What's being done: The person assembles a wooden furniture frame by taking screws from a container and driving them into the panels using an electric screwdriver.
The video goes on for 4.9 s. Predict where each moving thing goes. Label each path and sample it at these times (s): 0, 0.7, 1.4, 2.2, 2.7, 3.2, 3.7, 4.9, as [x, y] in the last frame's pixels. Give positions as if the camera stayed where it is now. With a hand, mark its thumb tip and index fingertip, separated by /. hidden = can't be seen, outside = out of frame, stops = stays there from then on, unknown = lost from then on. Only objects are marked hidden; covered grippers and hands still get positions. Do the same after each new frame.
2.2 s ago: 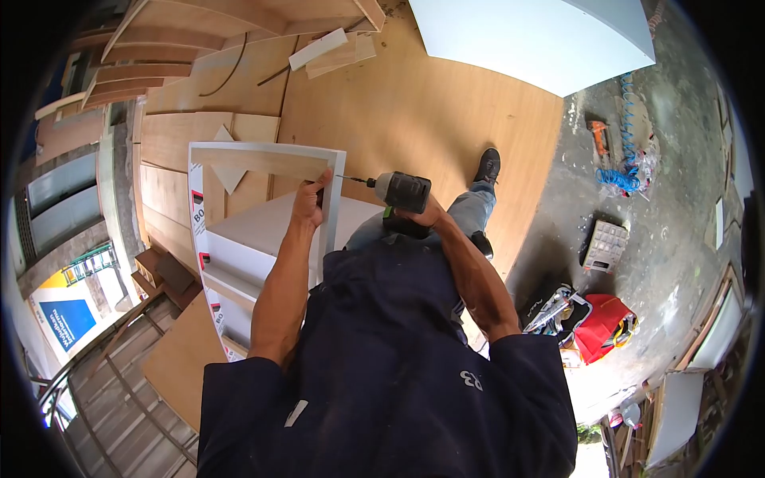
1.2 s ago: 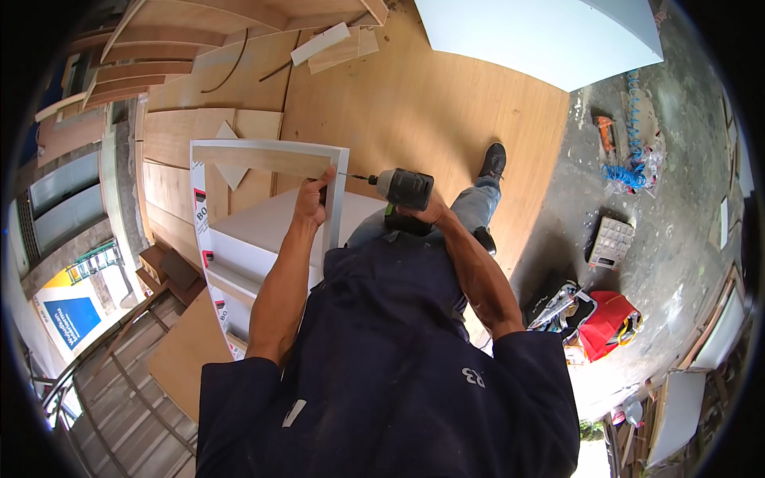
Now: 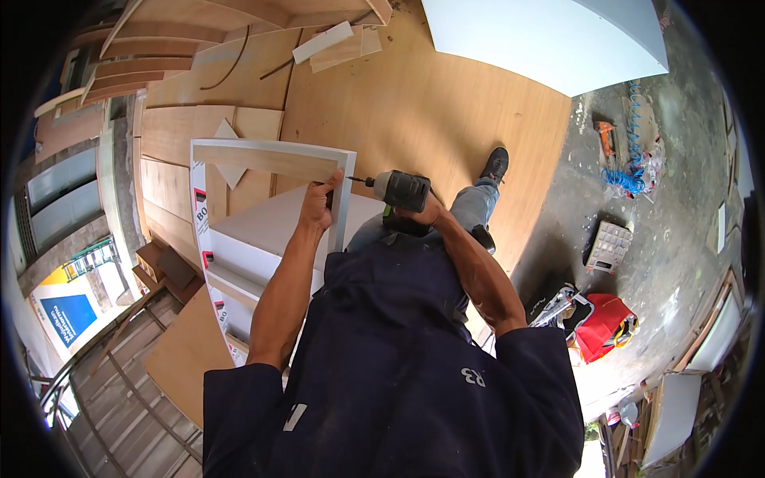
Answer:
cordless electric screwdriver: [403, 191] [400, 191] [425, 195] [425, 205] [426, 204] [424, 182] [417, 177] [416, 178]
left hand: [338, 173]/[339, 171] [339, 174]/[338, 171] [302, 193]/[305, 194] [361, 180]/[365, 172] [362, 175]/[367, 173] [369, 160]/[377, 160] [361, 160]/[369, 161] [363, 165]/[367, 158]
right hand: [395, 210]/[393, 199] [395, 212]/[383, 193] [410, 214]/[408, 192] [408, 224]/[410, 200] [412, 226]/[408, 198] [418, 208]/[415, 190] [412, 199]/[408, 186] [407, 200]/[407, 192]

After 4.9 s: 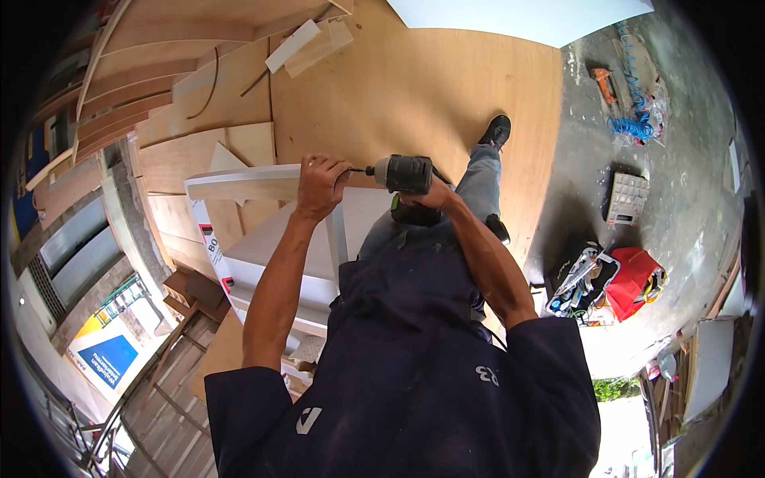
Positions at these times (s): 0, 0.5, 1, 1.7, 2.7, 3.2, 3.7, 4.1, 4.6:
left hand: [348, 174]/[350, 166] [345, 176]/[353, 170] [347, 172]/[354, 159] [346, 174]/[354, 162] [344, 170]/[349, 157] [328, 148]/[316, 164] [326, 151]/[318, 165] stops

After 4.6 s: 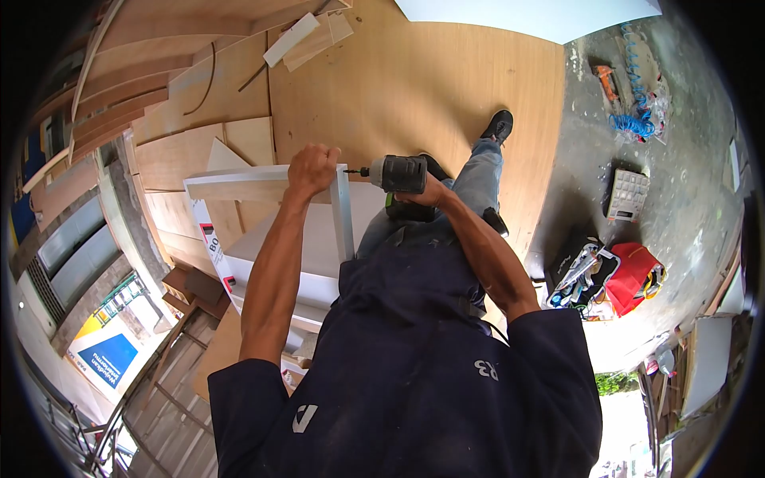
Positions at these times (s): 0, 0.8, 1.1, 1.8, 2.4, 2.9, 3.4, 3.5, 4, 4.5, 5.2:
cordless electric screwdriver: [400, 174] [423, 168] [499, 105] [415, 43] [314, 81] [332, 81] [384, 74] [397, 79] [521, 169] [572, 260] [478, 377]
left hand: [334, 150]/[325, 166] [353, 168]/[339, 174] [362, 177]/[351, 189] [311, 361]/[310, 358] [321, 350]/[318, 349] [325, 343]/[321, 348] [323, 342]/[321, 347] [322, 343]/[320, 346] [317, 346]/[317, 346] [310, 357]/[309, 353] [293, 376]/[296, 373]
right hand: [397, 199]/[391, 187] [431, 189]/[421, 174] [493, 135]/[483, 119] [423, 72]/[406, 63] [329, 99]/[326, 95] [348, 101]/[348, 98] [392, 98]/[382, 90] [403, 106]/[392, 97] [510, 190]/[505, 172] [549, 264]/[554, 249] [463, 375]/[467, 365]

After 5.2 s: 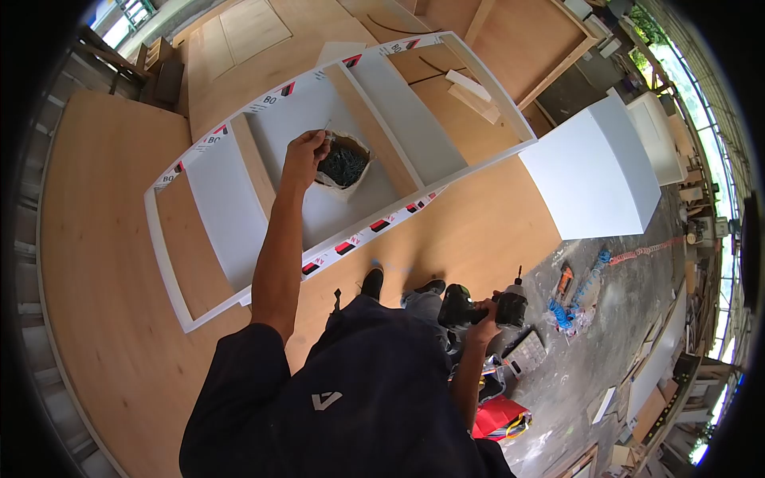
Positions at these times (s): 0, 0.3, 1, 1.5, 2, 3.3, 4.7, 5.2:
cordless electric screwdriver: [504, 310] [474, 327] [387, 357] [328, 342] [314, 331] [332, 308] stops
small dark screw: [326, 124] [294, 133] [282, 303] [299, 304] [297, 290] [308, 273] stops
left hand: [321, 133]/[328, 136] [293, 142]/[297, 150] [275, 297]/[281, 299] [291, 296]/[296, 299] [292, 282]/[297, 284] [308, 274]/[308, 279] [299, 272]/[310, 273] [302, 273]/[312, 272]
right hand: [487, 304]/[497, 294] [454, 323]/[464, 313] [366, 363]/[372, 353] [317, 350]/[318, 340] [300, 337]/[308, 326] [315, 317]/[317, 308] [310, 321]/[313, 312] [309, 318]/[312, 311]

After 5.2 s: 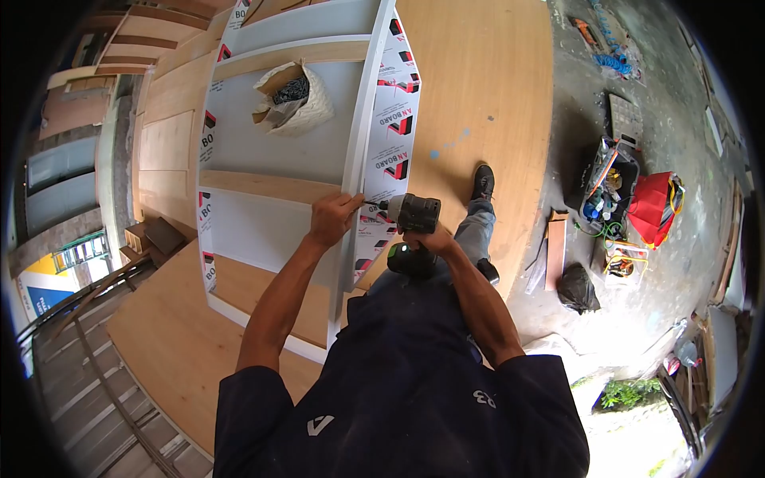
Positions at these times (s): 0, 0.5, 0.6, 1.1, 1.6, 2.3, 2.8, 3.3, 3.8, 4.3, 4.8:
cordless electric screwdriver: [415, 215] [414, 217] [414, 216] [411, 216] [407, 215] [402, 215] [401, 213] [420, 216] [437, 225] [425, 239] [420, 246]
left hand: [357, 207]/[364, 197] [352, 172]/[337, 184] [356, 172]/[338, 188] [357, 172]/[338, 187] [356, 171]/[339, 188] [355, 171]/[339, 188] [356, 170]/[341, 186] [352, 194]/[337, 190] [348, 199]/[340, 188] [357, 243]/[365, 238] [356, 231]/[361, 224]
right hand: [408, 241]/[403, 231] [407, 240]/[401, 228] [408, 239]/[401, 228] [404, 238]/[398, 225] [398, 237]/[393, 226] [398, 238]/[388, 225] [394, 232]/[388, 223] [408, 238]/[405, 223] [427, 244]/[421, 229] [420, 263]/[413, 240] [418, 270]/[408, 242]

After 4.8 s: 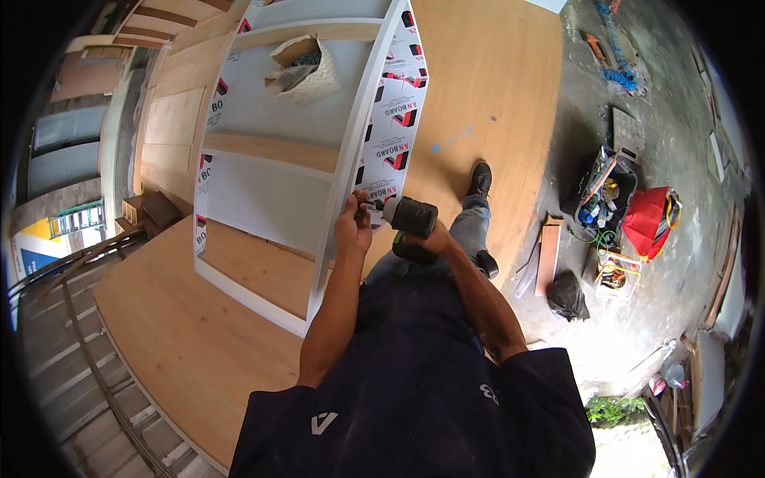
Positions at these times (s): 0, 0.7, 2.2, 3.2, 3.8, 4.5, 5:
cordless electric screwdriver: [411, 217] [406, 205] [406, 202] [403, 204] [398, 204] [391, 201] [391, 199]
small dark screw: [359, 198] [358, 186] [348, 183] [348, 184] [347, 186] hidden hidden
left hand: [350, 197]/[355, 191] [357, 184]/[360, 181] [346, 139]/[334, 153] stops
right hand: [408, 241]/[400, 213] [402, 228]/[396, 211] [396, 223]/[392, 209] [393, 223]/[389, 212] [389, 223]/[385, 212] [384, 223]/[378, 207] [387, 219]/[380, 201]

